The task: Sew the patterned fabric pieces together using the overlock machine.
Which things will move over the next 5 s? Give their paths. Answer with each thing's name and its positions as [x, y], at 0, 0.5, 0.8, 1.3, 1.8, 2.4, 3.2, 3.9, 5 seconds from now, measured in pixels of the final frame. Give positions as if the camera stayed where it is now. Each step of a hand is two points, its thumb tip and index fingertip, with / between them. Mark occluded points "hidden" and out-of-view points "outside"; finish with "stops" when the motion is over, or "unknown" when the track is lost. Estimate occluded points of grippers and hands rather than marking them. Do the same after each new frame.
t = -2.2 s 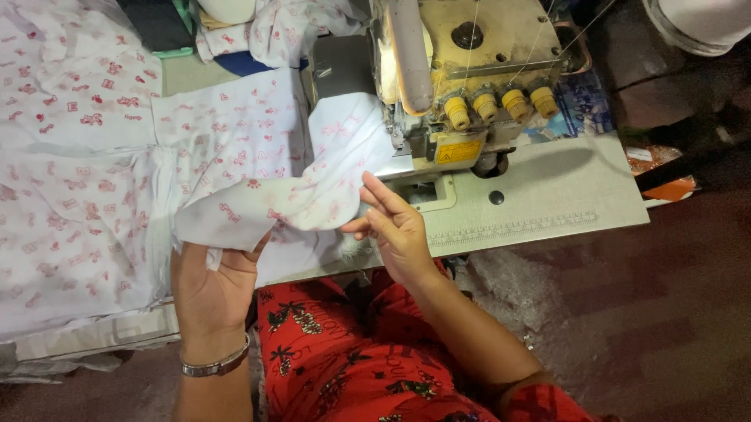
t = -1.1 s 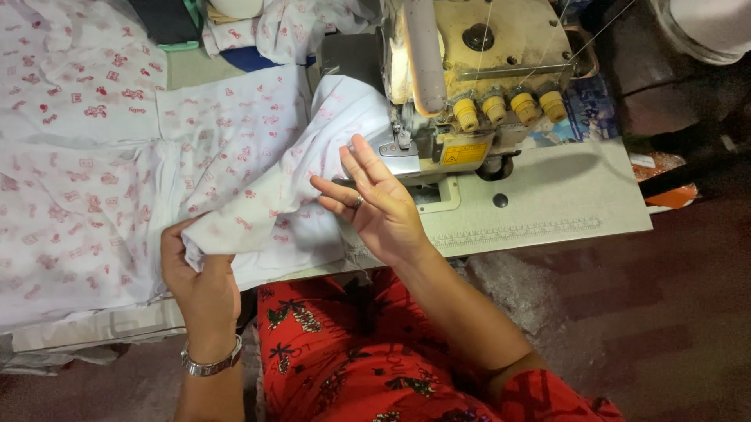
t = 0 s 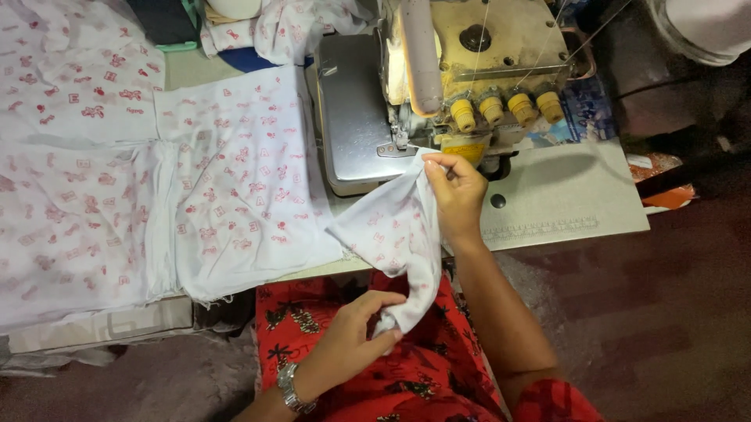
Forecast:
white fabric piece with pink print: [401, 234] [399, 233] [405, 233] [399, 249] [406, 241] [371, 209] [372, 212] [371, 218] [324, 337]
left hand: [398, 332]/[406, 300] [377, 324]/[379, 328] [433, 319]/[429, 321] [451, 330]/[466, 328] [368, 232]/[362, 225] [360, 159]/[351, 147] [361, 168]/[360, 141] [350, 169]/[350, 190] [188, 342]/[192, 359]
right hand: [430, 164]/[426, 157] [434, 167]/[444, 156] [435, 189]/[442, 186] [402, 220]/[406, 210] [440, 199]/[454, 189] [417, 159]/[434, 148] [418, 158]/[428, 148] [417, 168]/[413, 175] [447, 323]/[430, 340]

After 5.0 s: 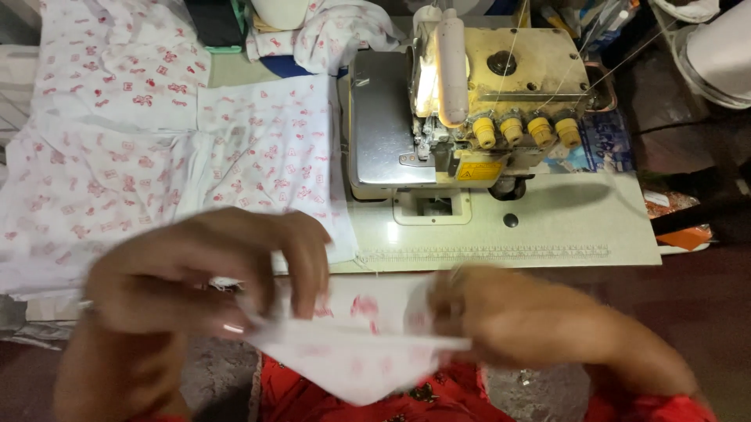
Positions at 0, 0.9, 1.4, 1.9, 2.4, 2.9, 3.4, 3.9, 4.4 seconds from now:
white fabric piece with pink print: [358, 334] hidden outside outside outside outside stops
left hand: [248, 321]/[246, 337] [174, 299]/[173, 295] outside outside [183, 278]/[169, 267] [297, 194]/[293, 168] [290, 211]/[291, 193] [290, 261]/[306, 258] [270, 233]/[269, 246]
right hand: [464, 340]/[446, 355] [467, 238]/[478, 241] [183, 208]/[143, 200] [10, 47]/outside [206, 172]/[190, 171] [334, 224]/[325, 225] [331, 220]/[323, 223] [314, 220]/[311, 228] [314, 226]/[303, 223]

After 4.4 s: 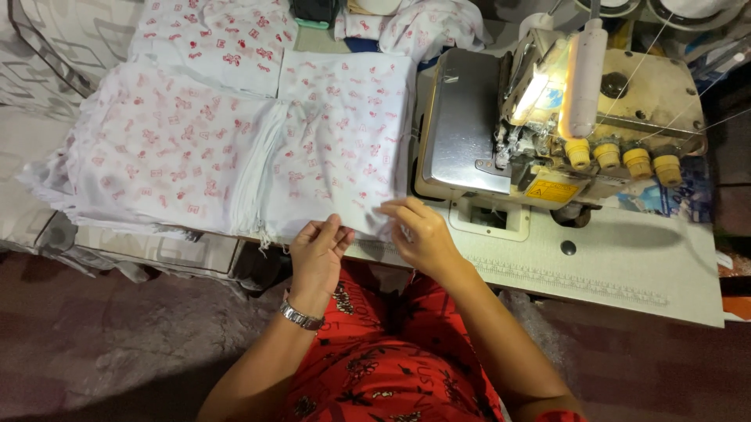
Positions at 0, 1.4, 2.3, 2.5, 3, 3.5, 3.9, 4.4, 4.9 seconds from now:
white fabric piece with pink print: [340, 150] [334, 157] [385, 276] [447, 298] [365, 172] [400, 217] [419, 220] [431, 224] [433, 223]
left hand: [337, 215]/[333, 227] [344, 200]/[342, 202] [233, 280]/[271, 247] [332, 304]/[341, 297] [298, 8]/[302, 19] [465, 173]/[467, 157] [480, 175]/[491, 169] [494, 157]/[478, 180] [485, 153]/[476, 173]
right hand: [386, 217]/[378, 212] [383, 152]/[353, 161] [510, 216]/[501, 221] [665, 262]/[613, 253] [552, 264]/[536, 271] [459, 228]/[459, 217] [483, 227]/[491, 212] [496, 223]/[511, 202] [490, 222]/[514, 197]

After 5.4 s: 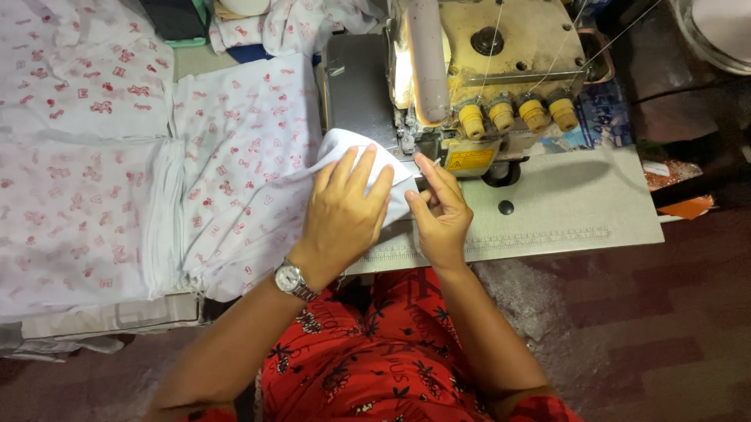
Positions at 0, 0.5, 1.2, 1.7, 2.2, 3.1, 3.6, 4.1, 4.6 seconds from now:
white fabric piece with pink print: [317, 199] [315, 195] [320, 176] [317, 176] [316, 181] [331, 184] [310, 184] [262, 202] [276, 199]
left hand: [391, 188]/[389, 165] [407, 194]/[392, 158] [416, 177]/[397, 107] [419, 171]/[400, 105] [414, 173]/[397, 115] [291, 190]/[292, 187] [179, 197]/[181, 204] [120, 206]/[127, 206] [150, 225]/[163, 224]
right hand: [407, 190]/[424, 159] [418, 185]/[440, 149] [421, 182]/[449, 147] [412, 194]/[425, 181] [404, 202]/[409, 203] [398, 209]/[408, 212] [403, 208]/[408, 210] [397, 219]/[405, 228] [394, 229]/[397, 231]

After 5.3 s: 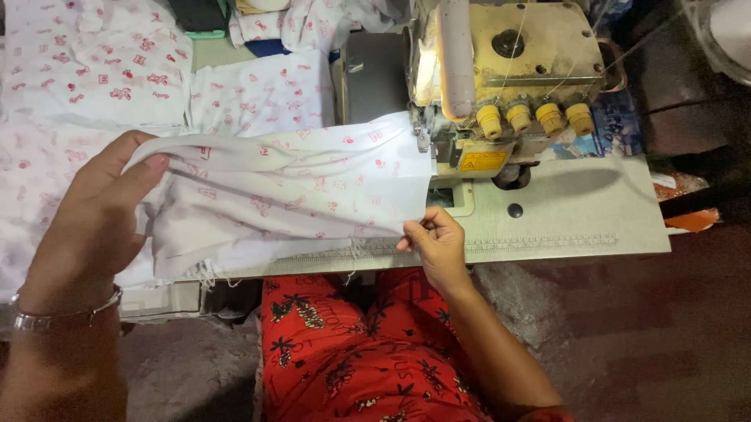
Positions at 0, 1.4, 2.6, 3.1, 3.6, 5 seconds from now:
white fabric piece with pink print: [287, 188] [305, 194] [327, 175] [327, 174] [324, 176] [327, 185]
left hand: [159, 160]/[176, 162] [200, 226]/[220, 186] [258, 142]/[265, 128] [273, 135]/[265, 129] [260, 148]/[257, 138] [247, 208]/[247, 170]
right hand: [406, 224]/[409, 224] [413, 212]/[416, 214] [408, 208]/[412, 213] [408, 208]/[412, 206] [412, 206]/[414, 205] [414, 201]/[417, 202]

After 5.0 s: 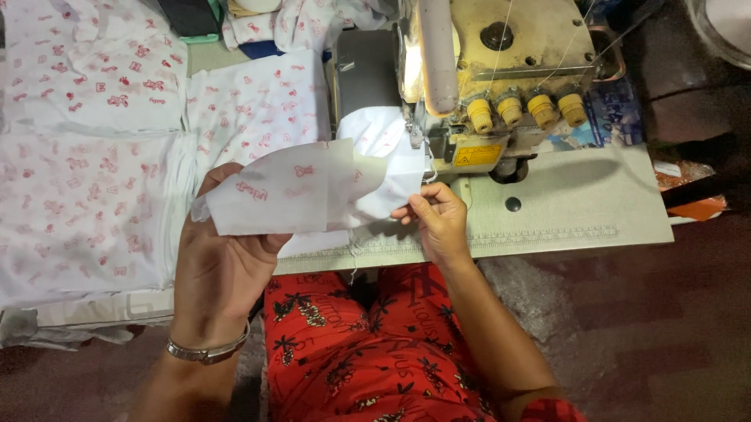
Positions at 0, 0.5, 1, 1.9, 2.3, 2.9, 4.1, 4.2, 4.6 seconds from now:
left hand: [236, 211]/[236, 174] [260, 243]/[229, 178] [230, 216]/[206, 182] [228, 183]/[212, 177] [239, 193]/[228, 185] [247, 198]/[252, 173] [244, 198]/[265, 192] stops

